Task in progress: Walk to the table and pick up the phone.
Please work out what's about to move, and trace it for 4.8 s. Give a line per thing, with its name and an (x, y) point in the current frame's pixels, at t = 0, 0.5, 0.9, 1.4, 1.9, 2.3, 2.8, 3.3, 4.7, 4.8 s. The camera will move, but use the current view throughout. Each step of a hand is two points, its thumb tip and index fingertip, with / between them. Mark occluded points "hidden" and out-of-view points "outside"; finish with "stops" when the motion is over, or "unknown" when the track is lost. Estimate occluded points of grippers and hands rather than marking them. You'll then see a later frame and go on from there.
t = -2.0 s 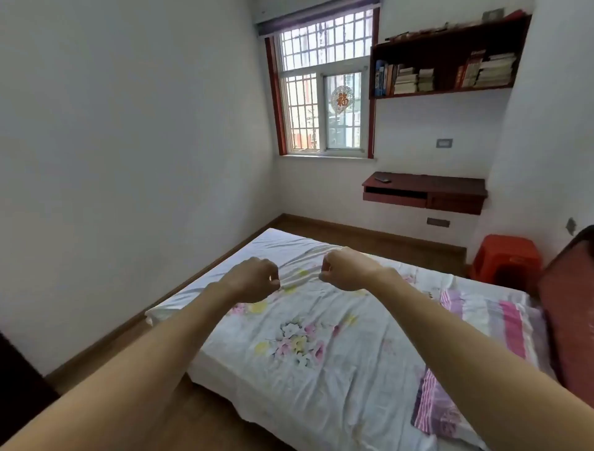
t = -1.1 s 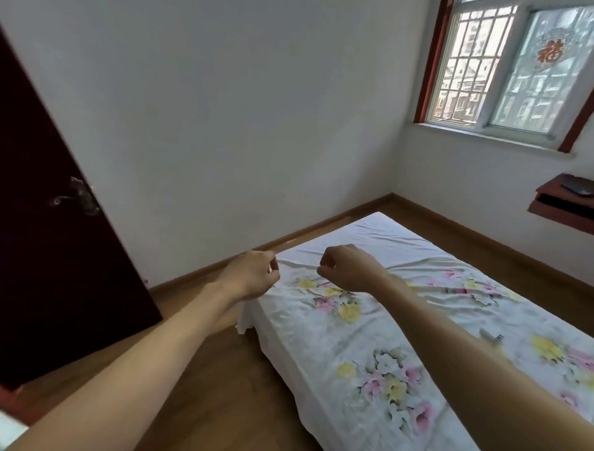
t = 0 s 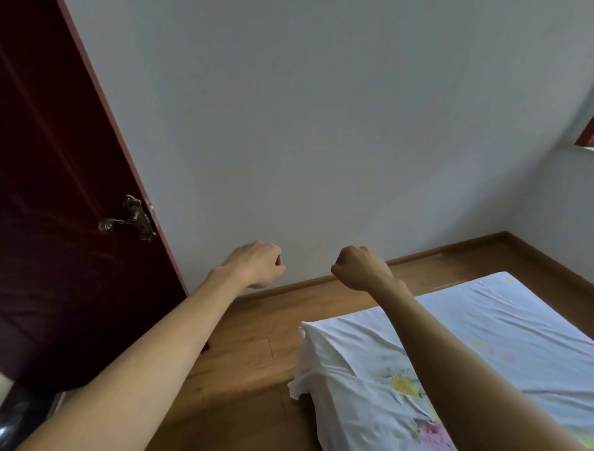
left hand: (281, 261)/(277, 264) (243, 214)/(237, 221) (252, 188)/(248, 193) (297, 160)/(296, 164) (328, 150)/(328, 153) (360, 146)/(360, 149) (415, 139)/(414, 142) (457, 141)/(455, 144) outside outside
right hand: (344, 267)/(353, 271) (299, 219)/(302, 223) (294, 195)/(299, 201) (329, 171)/(332, 177) (352, 160)/(352, 163) (376, 158)/(375, 165) (432, 154)/(433, 161) (473, 152)/(472, 158) outside outside

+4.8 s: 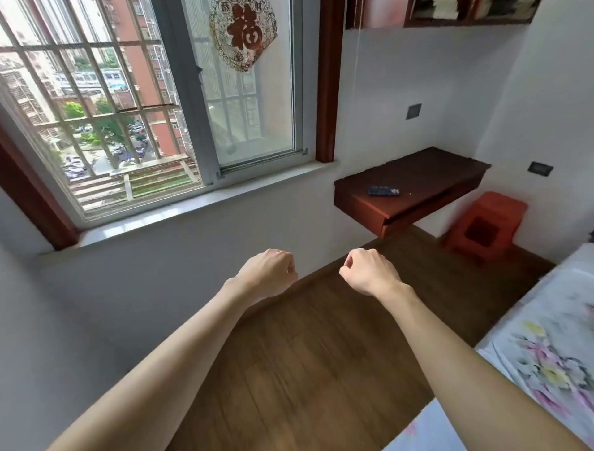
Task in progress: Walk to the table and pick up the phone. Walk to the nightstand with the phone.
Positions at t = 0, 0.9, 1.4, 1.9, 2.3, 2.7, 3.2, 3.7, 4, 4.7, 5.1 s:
phone in blue case: (383, 192) (383, 192) (383, 192) (381, 192) (383, 195) (387, 190) (410, 178) (467, 194) (513, 212) (479, 305) (339, 377)
left hand: (288, 268)/(286, 276) (356, 182)/(355, 188) (371, 181)/(370, 185) (372, 183)/(371, 187) (367, 182)/(367, 185) (370, 177)/(370, 179) (398, 169)/(398, 173) (451, 181)/(451, 185) (493, 192)/(500, 197) (487, 273)/(499, 290) (372, 344)/(372, 363)
right hand: (343, 265)/(347, 267) (384, 188)/(385, 191) (386, 191)/(389, 185) (383, 197)/(382, 182) (381, 196)/(386, 188) (384, 189)/(393, 186) (404, 174)/(416, 176) (452, 191)/(476, 195) (495, 204)/(524, 214) (466, 280)/(485, 322) (344, 354)/(332, 405)

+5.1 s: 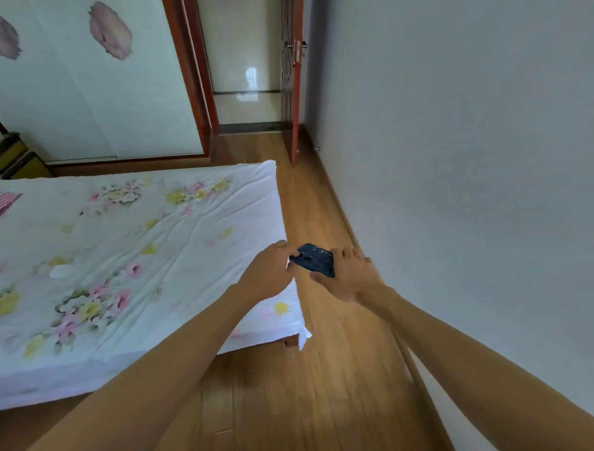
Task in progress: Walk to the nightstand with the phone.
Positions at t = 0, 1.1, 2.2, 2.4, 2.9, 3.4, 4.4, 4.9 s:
phone in blue case: (323, 261) (378, 146) (326, 80) (315, 76) (287, 63) (243, 61) (154, 51) (95, 53)
left hand: (290, 259)/(296, 253) (356, 151)/(358, 153) (310, 88)/(312, 94) (300, 84)/(300, 89) (275, 74)/(275, 75) (235, 69)/(233, 71) (151, 57)/(146, 59) (94, 62)/(90, 64)
right hand: (311, 272)/(333, 257) (368, 161)/(379, 164) (320, 94)/(325, 96) (309, 88)/(314, 90) (283, 75)/(284, 77) (241, 72)/(239, 73) (156, 60)/(148, 62) (99, 63)/(92, 65)

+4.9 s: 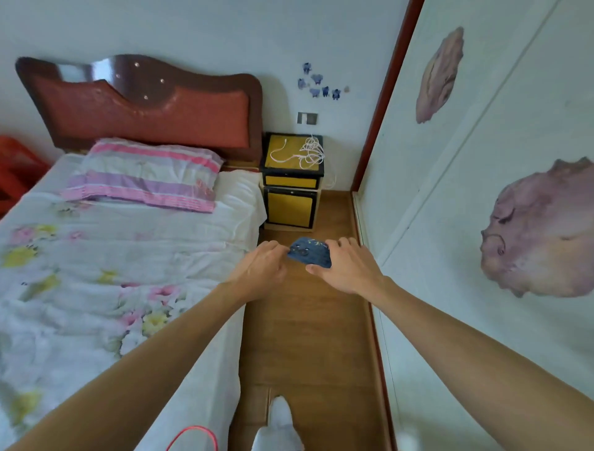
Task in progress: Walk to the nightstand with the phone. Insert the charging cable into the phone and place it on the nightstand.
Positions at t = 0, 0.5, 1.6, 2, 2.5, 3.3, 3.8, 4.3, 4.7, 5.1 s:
phone in blue case: (318, 253) (302, 173) (285, 103) (285, 104) (283, 107) (255, 145) (258, 129) (268, 101) (278, 85) (279, 89)
white charging cable: (308, 152) (308, 152) (308, 152) (308, 152) (308, 152) (308, 152) (307, 140) (305, 89) (307, 71) (310, 75)
left hand: (282, 260)/(288, 249) (276, 172)/(280, 168) (267, 102)/(270, 106) (271, 104)/(272, 108) (269, 103)/(273, 121) (251, 138)/(258, 144) (253, 122)/(260, 127) (262, 93)/(268, 100) (272, 79)/(284, 81) (273, 78)/(283, 90)
right hand: (306, 266)/(326, 245) (293, 180)/(310, 173) (279, 103)/(291, 104) (280, 104)/(292, 105) (281, 98)/(276, 111) (281, 139)/(283, 145) (281, 139)/(283, 138) (289, 80)/(284, 90) (292, 64)/(290, 72) (294, 76)/(294, 76)

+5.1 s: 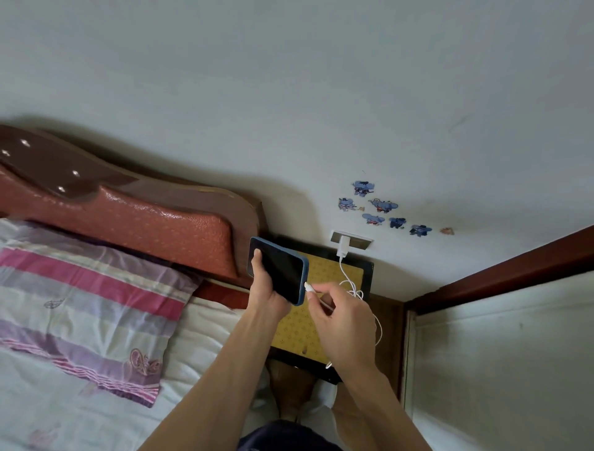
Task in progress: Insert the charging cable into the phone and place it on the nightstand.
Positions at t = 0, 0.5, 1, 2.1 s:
phone in blue case: (278, 271) (277, 277) (273, 290) (274, 299)
white charging cable: (355, 295) (352, 329) (356, 345) (297, 282)
left hand: (264, 247)/(290, 262) (267, 251)/(274, 265) (260, 266)/(270, 284) (246, 283)/(257, 298)
right hand: (307, 294)/(309, 286) (305, 307)/(305, 315) (298, 315)/(296, 324) (274, 290)/(271, 305)

